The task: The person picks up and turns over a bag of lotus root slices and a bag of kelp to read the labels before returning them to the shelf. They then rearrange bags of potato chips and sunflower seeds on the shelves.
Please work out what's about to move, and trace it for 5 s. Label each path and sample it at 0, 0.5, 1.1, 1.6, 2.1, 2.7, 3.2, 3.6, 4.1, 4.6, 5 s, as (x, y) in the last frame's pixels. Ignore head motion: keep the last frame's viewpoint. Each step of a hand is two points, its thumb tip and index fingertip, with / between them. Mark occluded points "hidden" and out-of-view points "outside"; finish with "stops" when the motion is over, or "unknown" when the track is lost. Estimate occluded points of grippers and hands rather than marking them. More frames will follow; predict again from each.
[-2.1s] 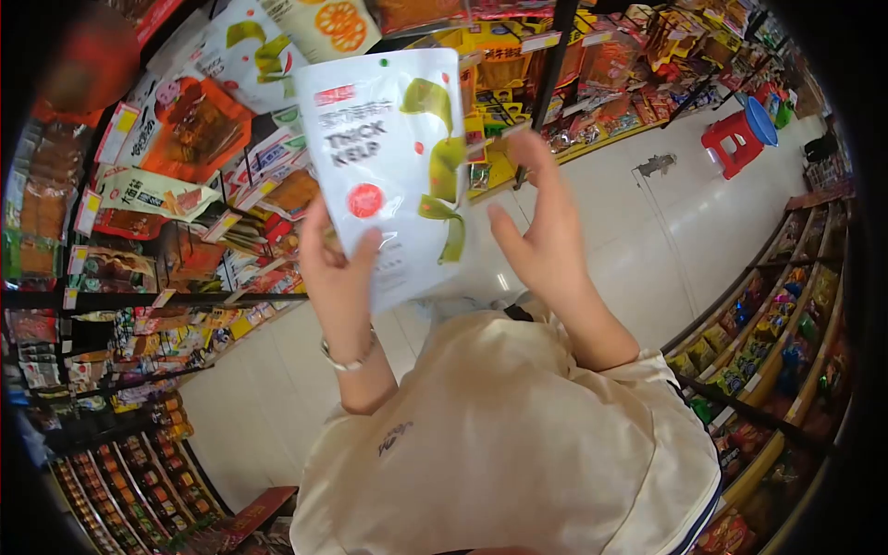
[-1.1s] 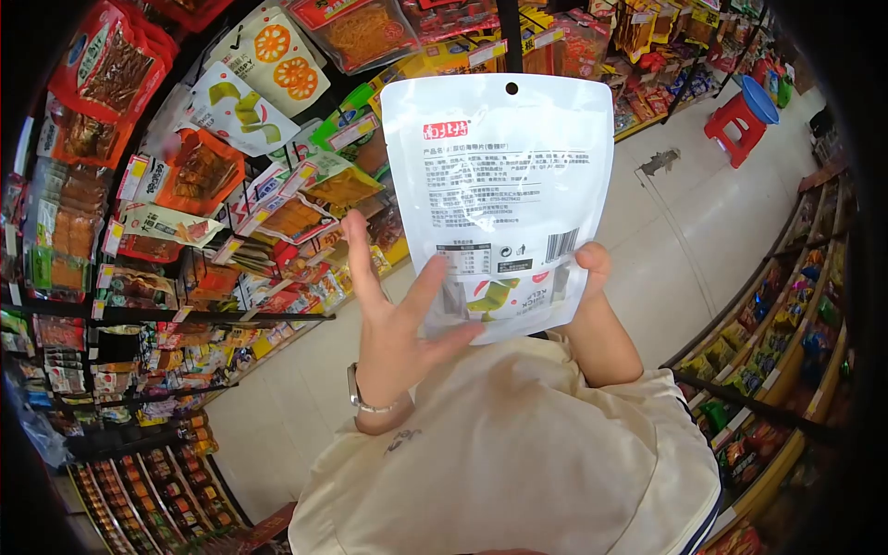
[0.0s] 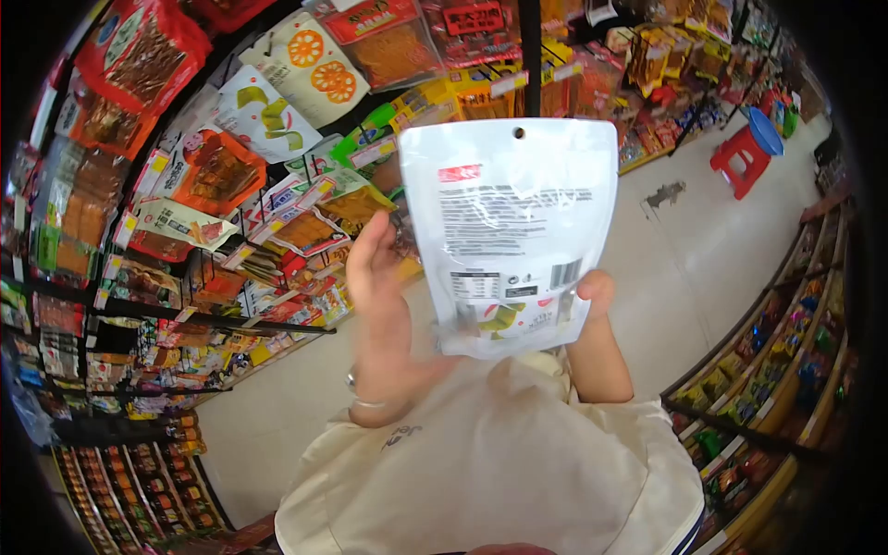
white thick kelp snack bag: (509, 236) (574, 212) (565, 218) (568, 224) (582, 229) (614, 242) (515, 262) (423, 242) (328, 291) (378, 301) (428, 319)
left hand: (428, 347)/(376, 242) (277, 320)/(318, 343) (268, 316)/(304, 260) (269, 352)/(333, 270) (318, 288)/(369, 228) (340, 281)/(403, 218) (492, 298)/(499, 256) (400, 269)/(412, 241) (453, 274)/(436, 299) (416, 337)/(415, 355) (430, 330)/(424, 335)
right hand: (583, 291)/(525, 236) (627, 262)/(588, 207) (619, 267)/(577, 211) (625, 276)/(577, 220) (631, 280)/(593, 227) (652, 296)/(623, 244) (531, 314)/(531, 283) (494, 420)/(476, 372) (446, 249)/(459, 256) (455, 314)/(461, 317) (447, 336)/(450, 336)

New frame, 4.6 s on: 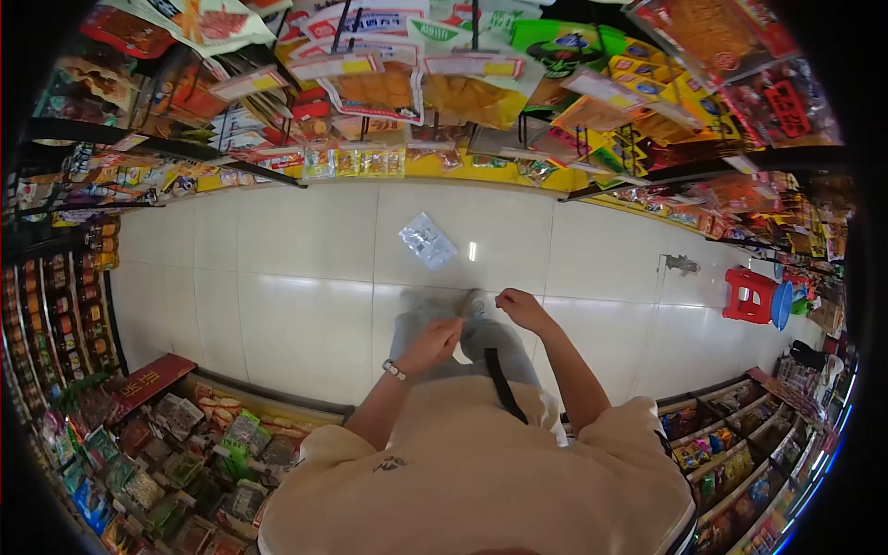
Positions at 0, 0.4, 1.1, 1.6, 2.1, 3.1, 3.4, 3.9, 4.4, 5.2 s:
white thick kelp snack bag: (427, 241) (427, 239) (459, 252) (488, 253) (594, 413) (455, 521) (543, 521) (730, 424) (734, 412) (746, 420)
left hand: (458, 319)/(447, 341) (423, 253)/(413, 252) (445, 251)/(442, 247) (470, 275)/(473, 267) (409, 493)/(448, 410) outside/(329, 538) outside/(412, 552) outside outside/(675, 548) outside/(670, 549)
right hand: (499, 297)/(499, 300) (442, 273)/(443, 272) (456, 278)/(457, 273) (481, 313)/(482, 303) (546, 499)/(622, 465) unknown

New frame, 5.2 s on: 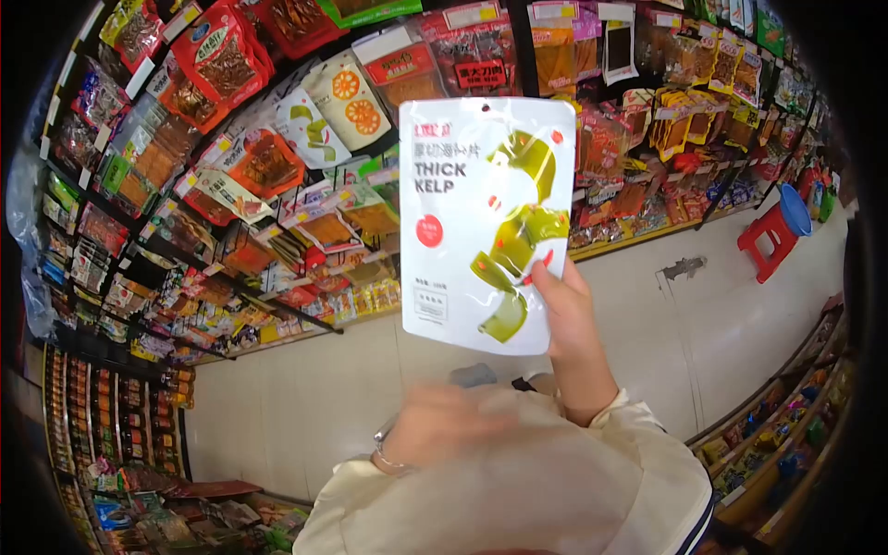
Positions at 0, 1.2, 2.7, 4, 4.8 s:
white thick kelp snack bag: (483, 222) hidden (567, 225) (498, 292) (467, 290)
left hand: (475, 408)/(509, 384) (281, 374)/(352, 378) (425, 308)/(472, 281) (485, 332)/(488, 306) (462, 335)/(459, 316)

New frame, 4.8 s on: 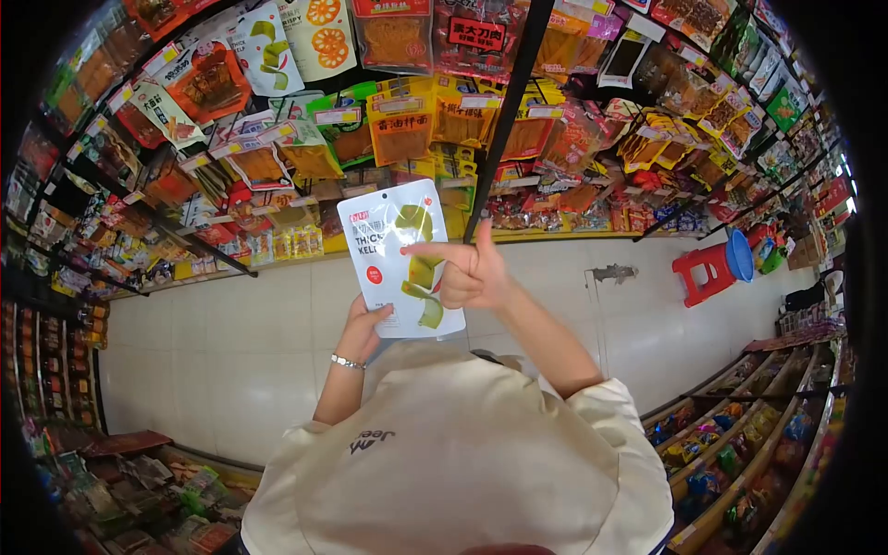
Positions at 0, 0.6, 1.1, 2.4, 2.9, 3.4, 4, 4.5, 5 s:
white thick kelp snack bag: (402, 261) (416, 237) (400, 231) (272, 259) (307, 238) (254, 188) (349, 96) (361, 95) (309, 109)
left hand: (391, 310)/(389, 288) (396, 280)/(401, 261) (376, 269)/(391, 253) (220, 281)/(233, 280) (212, 289)/(220, 285) (199, 306)/(204, 305) (194, 168)/(198, 164) (220, 148)/(224, 149) (231, 122)/(237, 117)
right hand: (502, 230)/(412, 282) (540, 222)/(473, 204) (531, 231)/(476, 207) (270, 244)/(250, 211) (275, 282)/(291, 252) (220, 207)/(240, 179) (293, 94)/(285, 96) (316, 75)/(309, 82) (324, 90)/(329, 91)

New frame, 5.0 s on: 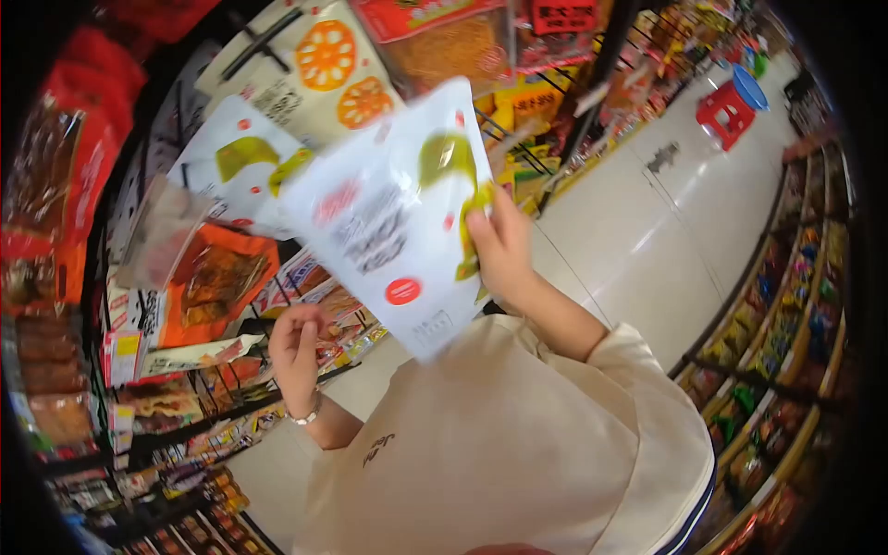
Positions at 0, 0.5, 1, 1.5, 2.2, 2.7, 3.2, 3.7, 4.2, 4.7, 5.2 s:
white thick kelp snack bag: (402, 222) (331, 242) (304, 251) (286, 169) (286, 169) (286, 169) hidden hidden hidden hidden hidden
left hand: (313, 324)/(312, 308) (223, 321)/(225, 268) (196, 307)/(203, 281) (275, 318)/(233, 306) (387, 410)/(401, 393) (526, 415)/(542, 420) (644, 452)/(645, 467) (665, 497)/(645, 511) (692, 439)/(687, 436) (766, 509)/(771, 515) (761, 507)/(762, 508)
right hand: (467, 207)/(456, 197) (367, 241)/(387, 223) (319, 227)/(333, 208) (352, 213)/(364, 168) (390, 395)/(384, 372) (496, 432)/(498, 418) (638, 444)/(628, 440) (657, 491)/(652, 490) (647, 480)/(645, 477) (708, 543)/(715, 553) (737, 532)/(737, 541)

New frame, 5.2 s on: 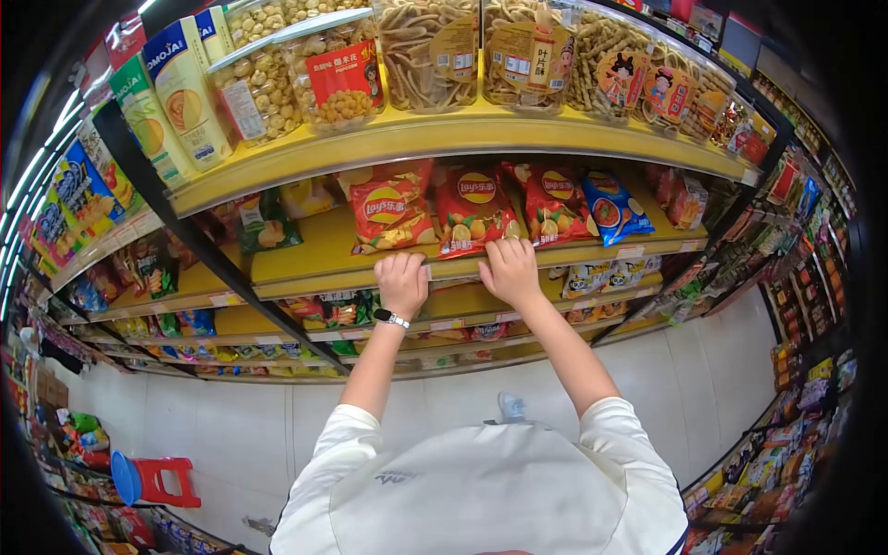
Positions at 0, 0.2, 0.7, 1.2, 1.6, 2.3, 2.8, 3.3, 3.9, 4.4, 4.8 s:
right hand: (483, 262)/(490, 245) (475, 247)/(483, 240) (476, 248)/(485, 245) (476, 249)/(485, 243) (476, 250)/(484, 243) (476, 250)/(482, 243) (476, 250)/(484, 243) (476, 249)/(484, 243) (475, 248)/(483, 242) (472, 245)/(483, 241) (491, 289)/(496, 281)

